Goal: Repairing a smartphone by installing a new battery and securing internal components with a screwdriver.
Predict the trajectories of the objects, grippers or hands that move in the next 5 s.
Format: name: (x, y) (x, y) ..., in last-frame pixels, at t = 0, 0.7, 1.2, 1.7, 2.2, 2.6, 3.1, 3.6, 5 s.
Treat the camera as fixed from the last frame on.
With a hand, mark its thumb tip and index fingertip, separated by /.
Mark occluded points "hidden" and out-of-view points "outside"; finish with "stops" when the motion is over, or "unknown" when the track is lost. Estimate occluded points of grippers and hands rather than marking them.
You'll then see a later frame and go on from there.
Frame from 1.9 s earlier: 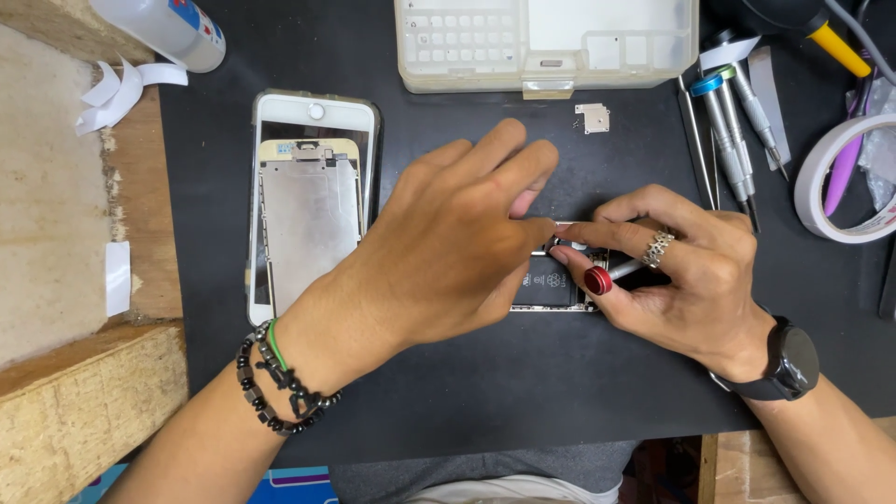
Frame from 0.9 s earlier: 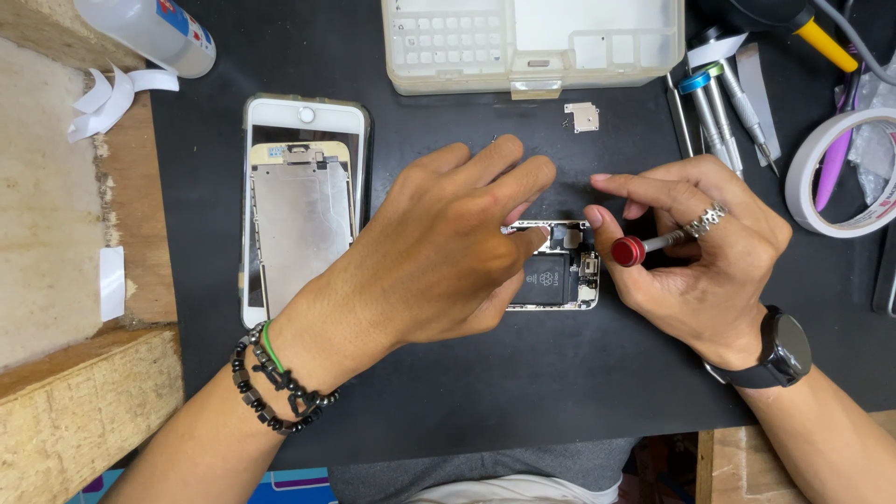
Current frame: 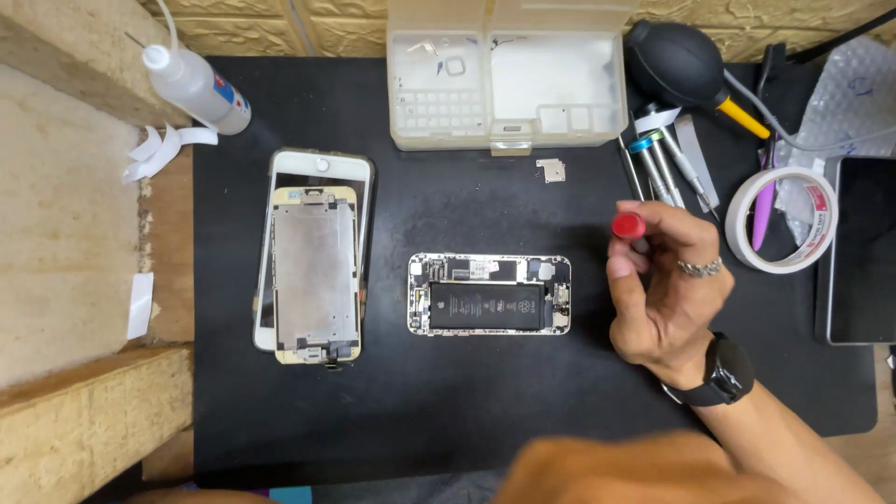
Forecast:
silver precision screwdriver with red cap: (633, 235) (679, 218) (668, 202) (657, 202) (616, 144) (580, 107) (569, 131) (550, 131) (553, 132)
left hand: outside outside (352, 111)/(413, 103) (443, 189)/(477, 172) (449, 198)/(460, 201) (455, 192)/(443, 206) (452, 194)/(452, 204) (455, 190)/(451, 207) (456, 193)/(461, 198)
right hand: (629, 242)/(639, 200) (669, 234)/(708, 202) (652, 208)/(716, 187) (634, 210)/(724, 174) (586, 168)/(687, 87) (552, 126)/(644, 46) (541, 148)/(626, 95) (523, 147)/(606, 87) (525, 149)/(613, 92)

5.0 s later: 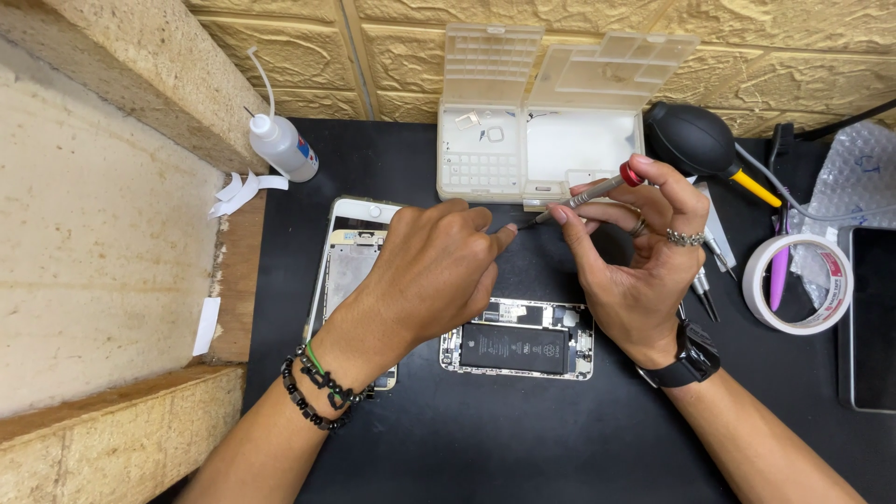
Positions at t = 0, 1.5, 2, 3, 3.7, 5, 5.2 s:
silver precision screwdriver with red cap: (582, 197) (619, 222) (620, 225) (622, 229) (620, 230) (678, 315) (674, 320)
left hand: (492, 243)/(496, 247) (531, 257)/(527, 242) (527, 248)/(526, 240) (527, 249)/(530, 246) (527, 252)/(530, 245) (552, 305)/(533, 292) (552, 310)/(527, 306)
right hand: (556, 209)/(635, 169) (590, 224)/(701, 204) (587, 225)/(705, 210) (590, 231)/(703, 213) (586, 233)/(700, 214) (637, 311)/(764, 315) (636, 314)/(754, 314)

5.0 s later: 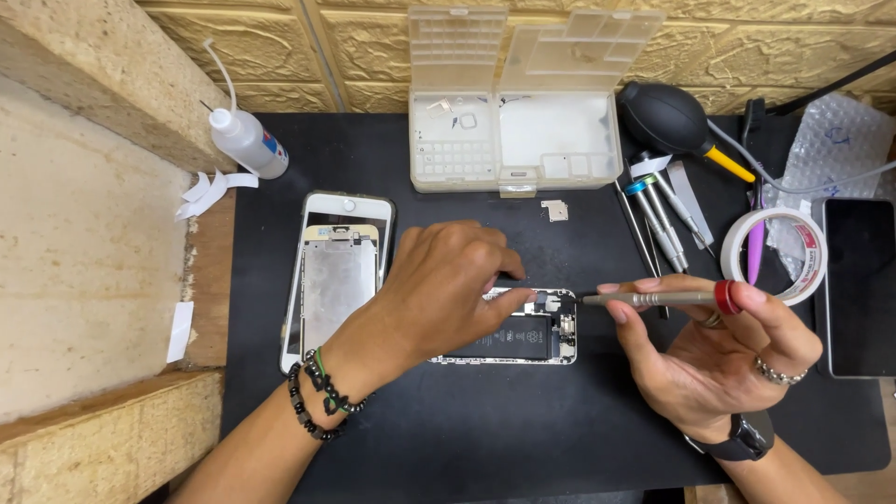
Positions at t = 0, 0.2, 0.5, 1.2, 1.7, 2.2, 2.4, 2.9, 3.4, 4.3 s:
silver precision screwdriver with red cap: (655, 298) (652, 304) (640, 311) (615, 317) (599, 321) (596, 319) stops
right hand: (615, 297)/(738, 294) (614, 299)/(728, 293) (600, 311)/(716, 313) (585, 320)/(694, 330) (566, 325)/(663, 320) (563, 323)/(658, 317) (563, 321)/(660, 317) (570, 323)/(647, 320) (572, 322)/(638, 323) (566, 320)/(637, 326)

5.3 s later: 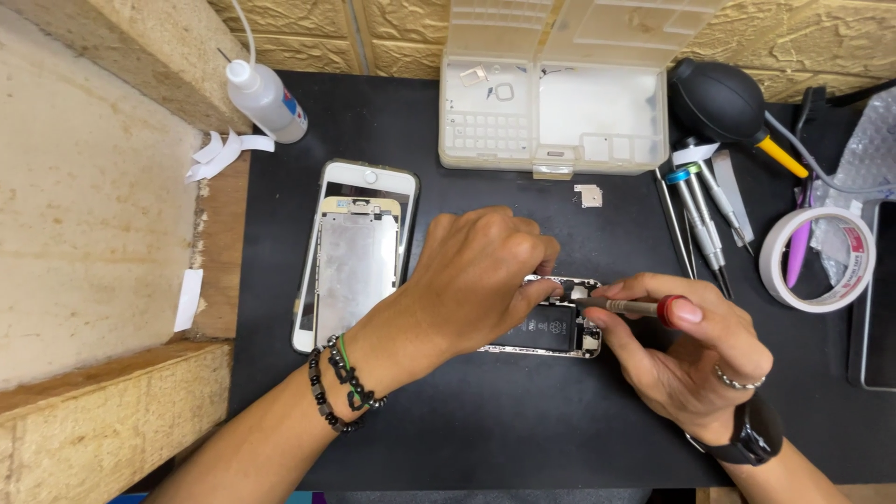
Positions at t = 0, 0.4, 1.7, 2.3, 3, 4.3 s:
silver precision screwdriver with red cap: (626, 307) (627, 291) (633, 296) (633, 297) (631, 306) (707, 250)
left hand: (555, 290)/(529, 280) (557, 290)/(529, 279) (557, 289)/(528, 280) (559, 286)/(526, 284) (556, 288)/(529, 280) (501, 216)/(502, 207)
right hand: (594, 311)/(686, 308) (602, 304)/(680, 289) (608, 303)/(692, 294) (611, 304)/(692, 291) (604, 312)/(687, 314) (675, 257)/(779, 245)

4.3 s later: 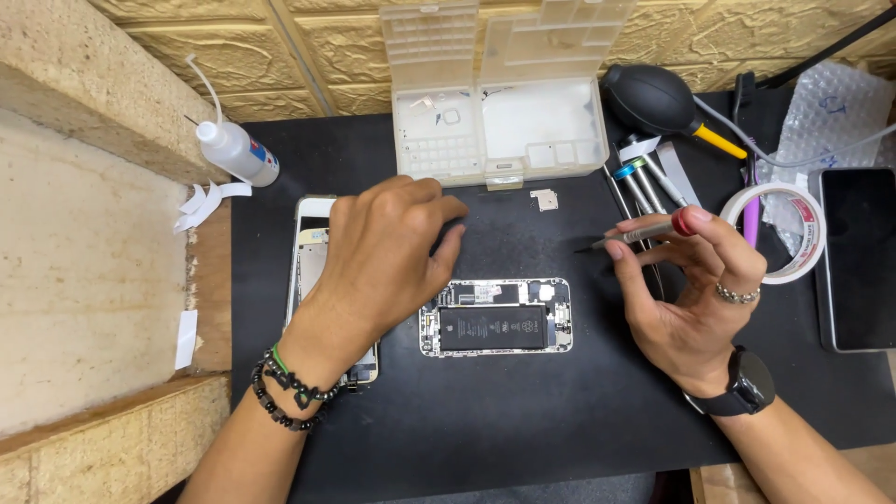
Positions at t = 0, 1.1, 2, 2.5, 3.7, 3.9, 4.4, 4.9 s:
silver precision screwdriver with red cap: (638, 234) (637, 235) (636, 235) (640, 241) (840, 16) outside outside (802, 82)
left hand: (455, 225)/(455, 218) (457, 229)/(463, 237) (465, 225)/(458, 235) (472, 230)/(474, 230) (528, 120)/(527, 143) (575, 98)/(571, 98) (539, 180)/(544, 197) (535, 189)/(546, 188)
right hand: (617, 244)/(691, 221) (618, 243)/(691, 220) (614, 244)/(690, 218) (617, 247)/(689, 206) (727, 70)/outside (787, 66)/outside unknown

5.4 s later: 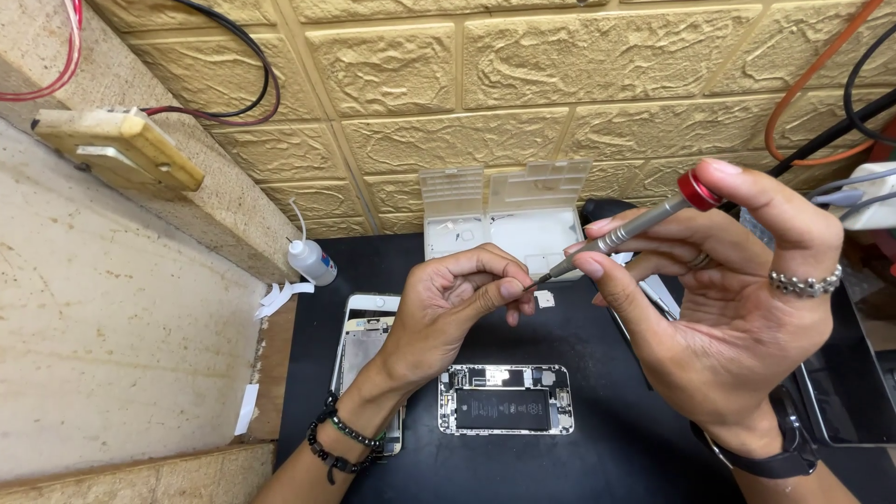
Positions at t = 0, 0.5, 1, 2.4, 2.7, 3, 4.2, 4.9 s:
silver precision screwdriver with red cap: (619, 235) (615, 222) (608, 227) (597, 229) (596, 229) (597, 228) (601, 307) (594, 332)
left hand: (520, 284)/(531, 287) (519, 282)/(519, 283) (525, 289)/(517, 256) (522, 286)/(512, 269) (521, 288)/(516, 271) (522, 288)/(515, 269) (497, 337)/(496, 348) (490, 367)/(488, 362)
right hand: (579, 256)/(712, 173) (579, 241)/(695, 159) (574, 248)/(679, 170) (564, 250)/(671, 172) (564, 251)/(670, 172) (565, 249)/(671, 174) (576, 315)/(653, 275) (575, 338)/(640, 305)

